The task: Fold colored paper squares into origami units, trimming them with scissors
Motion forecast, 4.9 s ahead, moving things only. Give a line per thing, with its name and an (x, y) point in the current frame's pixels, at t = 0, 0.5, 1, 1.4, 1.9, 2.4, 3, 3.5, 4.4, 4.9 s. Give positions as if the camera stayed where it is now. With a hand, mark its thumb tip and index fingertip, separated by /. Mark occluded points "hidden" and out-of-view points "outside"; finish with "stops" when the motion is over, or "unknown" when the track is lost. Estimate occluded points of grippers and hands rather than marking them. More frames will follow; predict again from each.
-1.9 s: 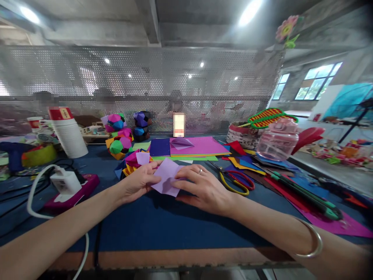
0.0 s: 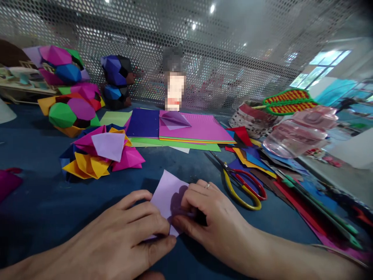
light purple origami paper: (170, 204) (173, 205) (175, 207) (175, 207) (171, 209) (174, 212) (172, 209) stops
left hand: (164, 262)/(178, 247) (163, 257)/(183, 248) (145, 251)/(170, 265) (141, 214)/(164, 234) (168, 219)/(168, 230) (163, 217)/(159, 227) (159, 217)/(154, 219) (160, 209)/(151, 216) (162, 209)/(154, 218) (159, 208)/(159, 187)
right hand: (176, 217)/(189, 218) (177, 217)/(184, 200) (193, 207)/(187, 203) (195, 229)/(172, 237) (193, 257)/(168, 250) (196, 254)/(171, 252) (196, 257)/(165, 254) (195, 252)/(167, 251) (193, 255)/(165, 251) (194, 256)/(166, 250)

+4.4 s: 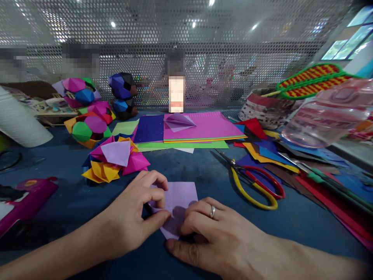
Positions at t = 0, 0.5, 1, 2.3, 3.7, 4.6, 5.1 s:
light purple origami paper: (174, 207) (173, 206) (173, 206) (183, 220) (176, 212) (177, 209) (178, 209)
left hand: (165, 209)/(157, 217) (164, 207)/(162, 188) (150, 196)/(162, 182) (144, 223)/(174, 225) (154, 260)/(166, 256) (169, 262)/(186, 249) (172, 247)/(186, 250)
right hand: (191, 252)/(167, 248) (192, 254)/(168, 247) (192, 254)/(167, 247) (200, 244)/(188, 245) (181, 213)/(193, 222) (180, 216)/(189, 222) (178, 216)/(188, 224)

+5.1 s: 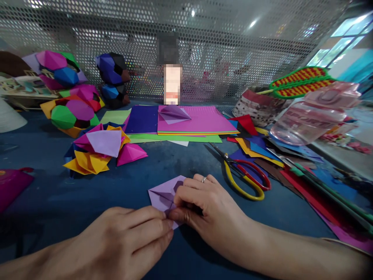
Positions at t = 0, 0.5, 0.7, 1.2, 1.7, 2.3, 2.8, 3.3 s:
light purple origami paper: (171, 201) (172, 201) (173, 201) (177, 203) (181, 207) (179, 210) (174, 215) (174, 213)
left hand: (166, 239)/(179, 240) (162, 267)/(183, 251) (156, 266)/(180, 252) (150, 252)/(180, 252) (139, 222)/(172, 218) (138, 223)/(173, 218) (159, 258)/(175, 246) (162, 268)/(180, 251)
right hand: (171, 208)/(181, 215) (172, 213)/(182, 196) (177, 215)/(185, 194) (190, 190)/(191, 176) (214, 209)/(187, 195) (202, 213)/(177, 215) (193, 248)/(190, 240) (178, 216)/(189, 217)

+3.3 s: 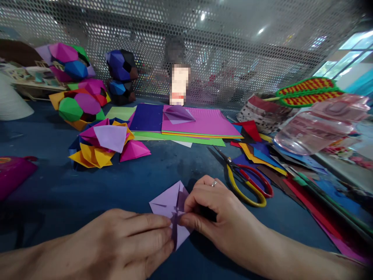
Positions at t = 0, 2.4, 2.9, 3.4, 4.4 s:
light purple origami paper: (175, 213) (176, 208) (177, 208) (176, 210) (167, 213)
right hand: (179, 216)/(190, 219) (200, 212)/(185, 196) (190, 219)/(184, 195) (198, 213)/(184, 196) (191, 206)/(189, 180)

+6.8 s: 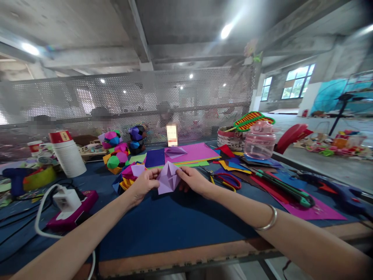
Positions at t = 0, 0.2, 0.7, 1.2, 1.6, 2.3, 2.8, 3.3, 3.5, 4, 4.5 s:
light purple origami paper: (168, 178) (169, 179) (171, 172) (168, 181) (170, 179) (172, 174) (170, 181) (163, 186) (170, 173) (169, 172) (171, 170)
right hand: (173, 172)/(172, 175) (173, 173)/(172, 175) (174, 170)/(174, 173) (168, 181)/(172, 185) (170, 187)/(172, 183) (171, 175)/(172, 176) (170, 185)/(172, 185) (170, 187)/(176, 189) (172, 177)/(175, 180) (171, 177)/(171, 177) (174, 172)/(173, 173)

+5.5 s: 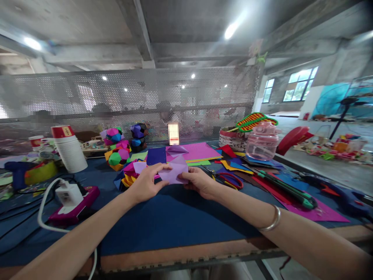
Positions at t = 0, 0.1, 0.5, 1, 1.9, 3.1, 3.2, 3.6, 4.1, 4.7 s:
light purple origami paper: (174, 170) (174, 170) (175, 171) (175, 175) (175, 175) (172, 177) (169, 175) (169, 180) (169, 185) (169, 182)
left hand: (168, 181)/(173, 170) (168, 180)/(173, 167) (167, 177)/(170, 172) (167, 183)/(177, 173) (168, 176)/(168, 173) (173, 179)/(172, 179) (172, 177)/(172, 176) (173, 177)/(173, 174) (174, 177)/(171, 177) (171, 173)/(169, 173)
right hand: (175, 172)/(174, 173) (175, 172)/(174, 173) (175, 173)/(175, 174) (173, 179)/(174, 179) (177, 181)/(170, 174) (174, 179)/(173, 177) (173, 180)/(172, 180) (171, 182)/(177, 185) (176, 181)/(179, 186) (168, 190)/(170, 189)

